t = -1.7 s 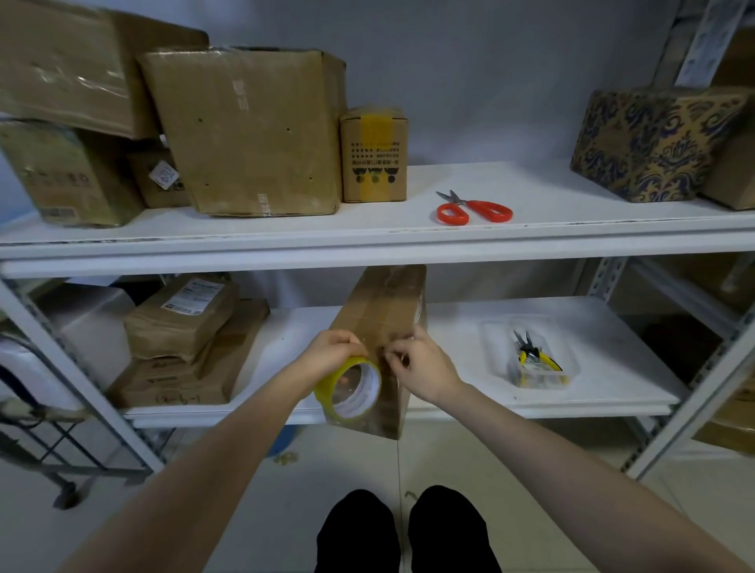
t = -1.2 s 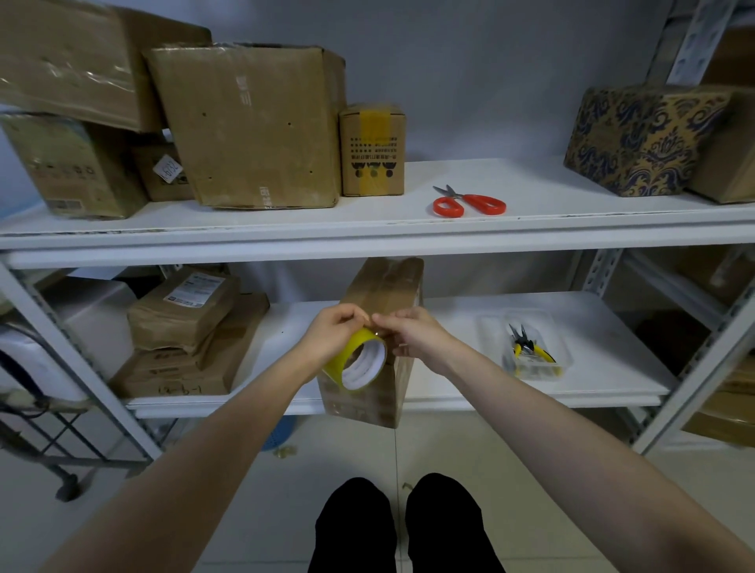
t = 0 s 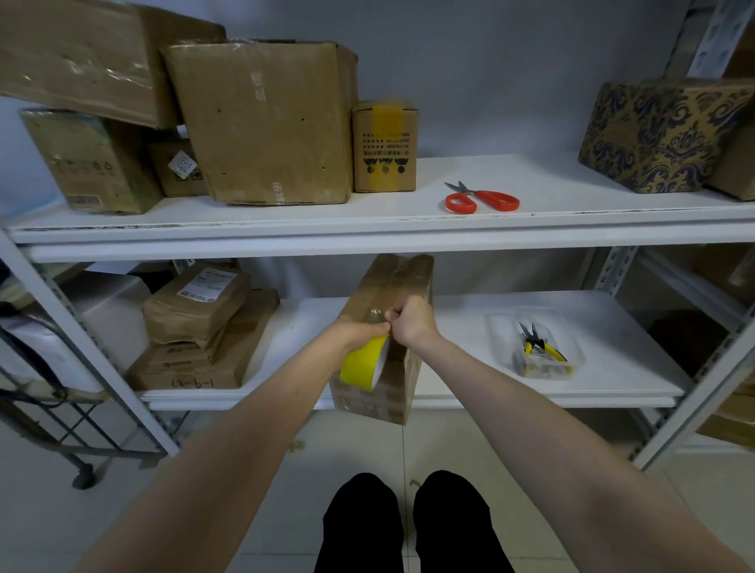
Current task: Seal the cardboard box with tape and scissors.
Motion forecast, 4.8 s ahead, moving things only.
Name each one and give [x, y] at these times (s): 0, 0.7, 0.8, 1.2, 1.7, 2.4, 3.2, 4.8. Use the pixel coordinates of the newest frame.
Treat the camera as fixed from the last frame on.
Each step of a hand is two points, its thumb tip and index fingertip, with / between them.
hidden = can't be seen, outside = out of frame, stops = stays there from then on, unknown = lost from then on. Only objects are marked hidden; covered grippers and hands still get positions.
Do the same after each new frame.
yellow tape roll: [366, 362] [367, 370] [369, 370] [373, 368] [372, 368] [360, 392] [364, 407] [372, 405]
red-handled scissors: [478, 198] [478, 198] [478, 198] [478, 198] [478, 198] [478, 198] [478, 198] [451, 328]
left hand: [389, 327]/[380, 323] [385, 333]/[388, 329] [390, 332]/[388, 334] [394, 332]/[385, 339] [398, 335]/[390, 341] [373, 364]/[374, 360] [378, 371]/[382, 378] [383, 372]/[372, 370]
right hand: [392, 312]/[389, 321] [403, 309]/[405, 324] [401, 312]/[402, 326] [400, 316]/[400, 325] [412, 344]/[384, 327] [381, 333]/[381, 324] [381, 341]/[388, 313] [424, 328]/[461, 345]

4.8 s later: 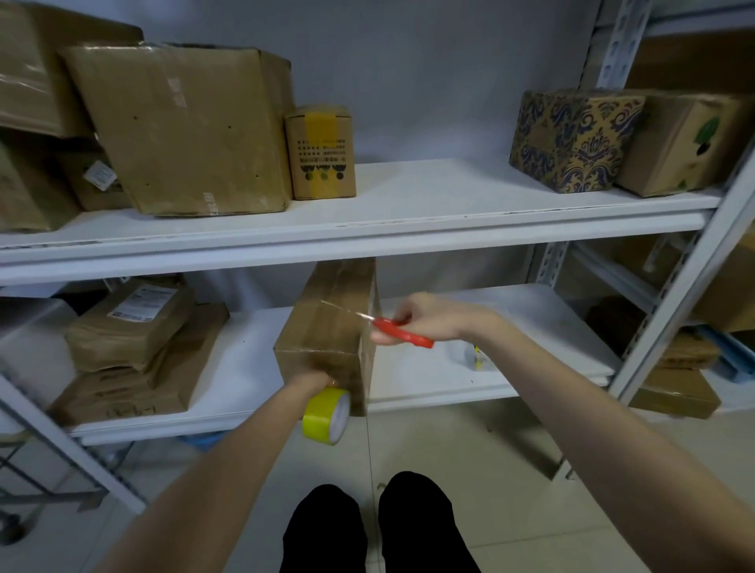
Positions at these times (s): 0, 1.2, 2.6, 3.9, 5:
long brown cardboard box: [333, 331] [333, 331] [333, 331] [355, 338] [350, 340]
yellow tape roll: [327, 415] [297, 427] [318, 401] [306, 388] [304, 385]
red-handled scissors: [395, 331] [380, 378] [435, 370] [417, 206] [417, 206]
left hand: [336, 380]/[325, 379] [318, 386]/[308, 374] [336, 365]/[337, 371] [326, 352]/[329, 356] [321, 346]/[321, 349]
right hand: [366, 334]/[404, 348] [351, 380]/[384, 385] [422, 386]/[450, 384] [369, 373]/[362, 332] [362, 350]/[352, 325]

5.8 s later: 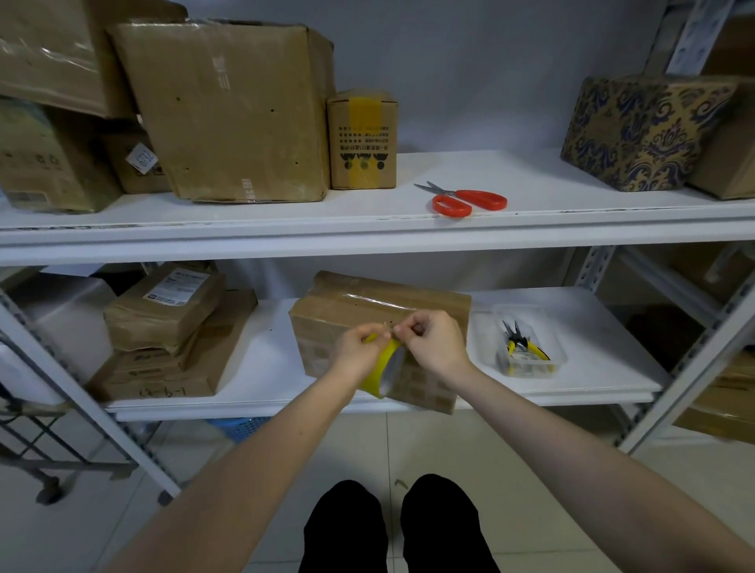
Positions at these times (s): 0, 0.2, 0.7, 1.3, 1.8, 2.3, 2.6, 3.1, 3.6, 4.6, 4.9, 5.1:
yellow tape roll: [381, 366] [386, 351] [369, 392] [363, 389] [374, 386] [373, 382] [373, 382] [373, 382] [373, 382] [385, 392] stops
left hand: [389, 333]/[383, 319] [381, 337]/[378, 335] [377, 350]/[373, 367] [373, 359]/[370, 362] [378, 350]/[396, 329] [380, 347]/[396, 333] [377, 347]/[398, 330] [372, 351]/[398, 325] [356, 345]/[360, 328] [382, 361]/[381, 369] [380, 351]/[378, 361] [383, 357]/[377, 355]
right hand: [396, 328]/[398, 338] [400, 319]/[403, 328] [411, 298]/[410, 304] [400, 302]/[404, 309] [400, 310]/[403, 312] [403, 312]/[412, 307] [414, 316]/[399, 300] [419, 333]/[411, 315] [401, 326]/[400, 326] [397, 374]/[397, 338] [405, 346]/[396, 337] [402, 335]/[393, 325]

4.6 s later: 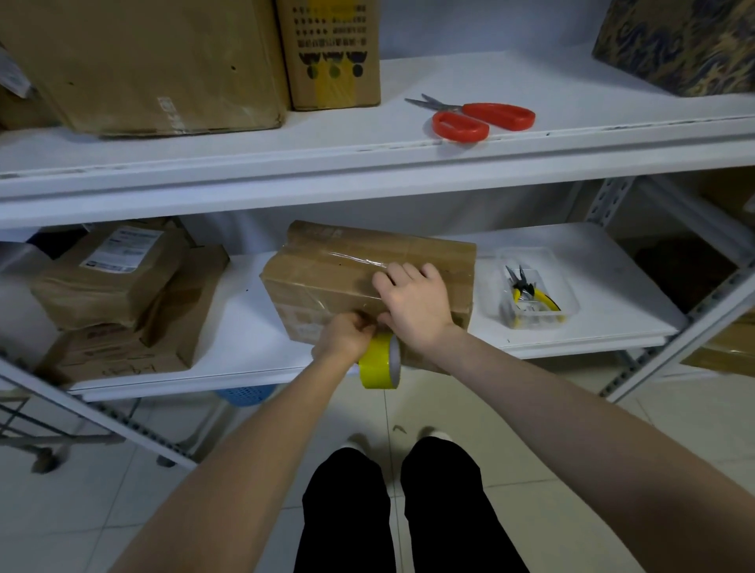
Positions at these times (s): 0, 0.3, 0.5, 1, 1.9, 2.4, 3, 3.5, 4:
yellow tape roll: [380, 360] [374, 356] [374, 359] [376, 363] [374, 362] [372, 362] [365, 366] [351, 363] [327, 375]
red-handled scissors: [471, 119] [471, 119] [471, 119] [449, 121] [411, 269] [451, 361] [424, 362] [419, 358] [432, 380]
left hand: [375, 325]/[373, 332] [372, 313]/[370, 325] [375, 319]/[368, 317] [380, 331]/[372, 325] [378, 315]/[369, 317] [370, 329]/[369, 329] [366, 332]/[370, 333] [361, 330]/[363, 331] [348, 338]/[353, 345]
right hand: [393, 340]/[390, 300] [400, 309]/[389, 299] [396, 298]/[385, 287] [471, 90]/[480, 109] [410, 296]/[430, 276] [419, 361]/[458, 381] [388, 347]/[429, 373] [387, 350]/[422, 369] [400, 384]/[422, 384]

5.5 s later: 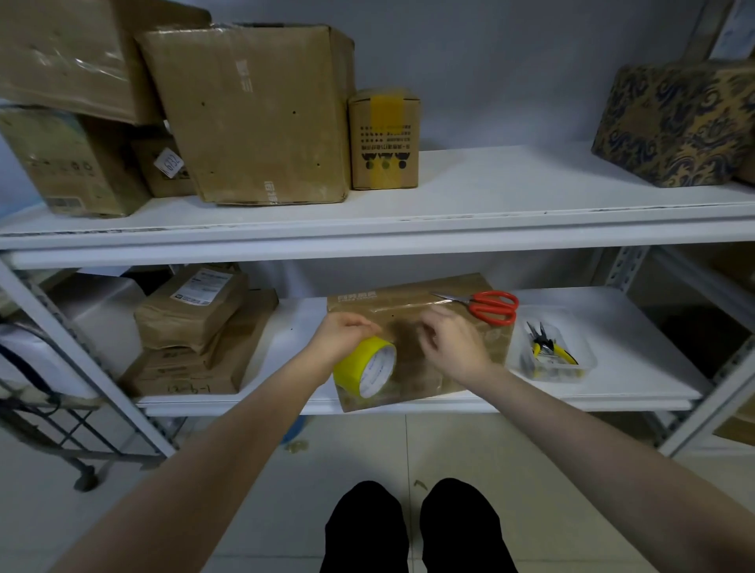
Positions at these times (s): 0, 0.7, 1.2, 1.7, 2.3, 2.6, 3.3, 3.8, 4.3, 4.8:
yellow tape roll: [366, 367] [386, 381] [412, 358] [402, 386] [402, 379] [402, 379] [402, 379] [403, 379] [373, 372] [374, 392]
left hand: [377, 326]/[379, 328] [393, 343]/[399, 341] [424, 350]/[408, 357] [398, 344]/[396, 359] [381, 356]/[382, 356] [383, 343]/[398, 318] [386, 343]/[396, 319] [376, 343]/[372, 350] [376, 337]/[370, 346] [392, 353]/[379, 351]
right hand: [422, 336]/[413, 329] [403, 346]/[405, 353] [430, 321]/[431, 330] [407, 284]/[411, 288] [397, 295]/[397, 297] [394, 299]/[396, 299] [408, 320]/[389, 308] [401, 326]/[398, 300] [402, 341]/[404, 320] [393, 334]/[398, 317]

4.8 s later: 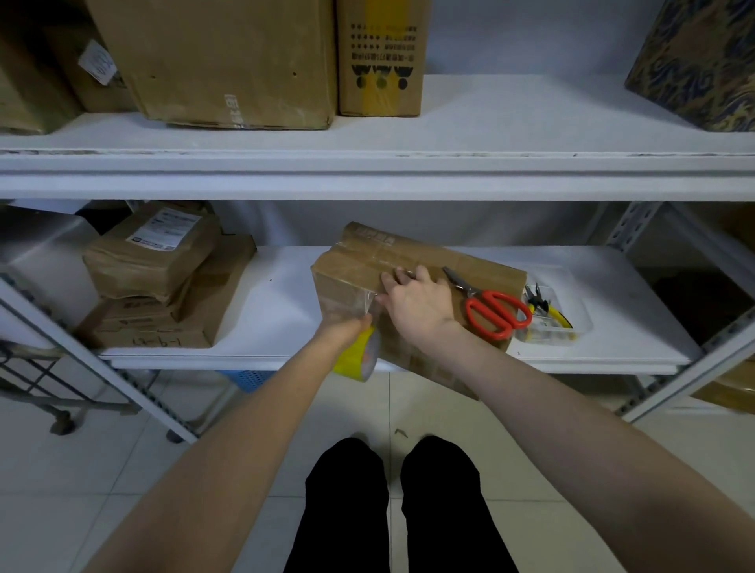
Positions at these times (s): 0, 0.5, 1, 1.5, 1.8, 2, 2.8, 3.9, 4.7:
yellow tape roll: [357, 352] [362, 347] [357, 351] [343, 358] [339, 350] [339, 351] [344, 350] [316, 329] [316, 342]
red-handled scissors: [490, 308] [484, 307] [479, 307] [451, 338] [429, 331] [431, 348] [447, 337] [422, 355] [479, 268]
left hand: [378, 312]/[364, 308] [363, 320]/[361, 316] [365, 314]/[349, 310] [354, 319]/[350, 319] [354, 315]/[347, 314] [354, 312]/[348, 312] [360, 313]/[357, 309] [323, 297]/[330, 301] [332, 299]/[337, 304]
right hand: [381, 292]/[387, 272] [448, 262]/[457, 250] [489, 294]/[488, 294] [410, 316]/[440, 348] [437, 324]/[421, 352] [421, 339]/[424, 364] [421, 324]/[445, 351] [387, 356]/[414, 370] [436, 315]/[430, 311]

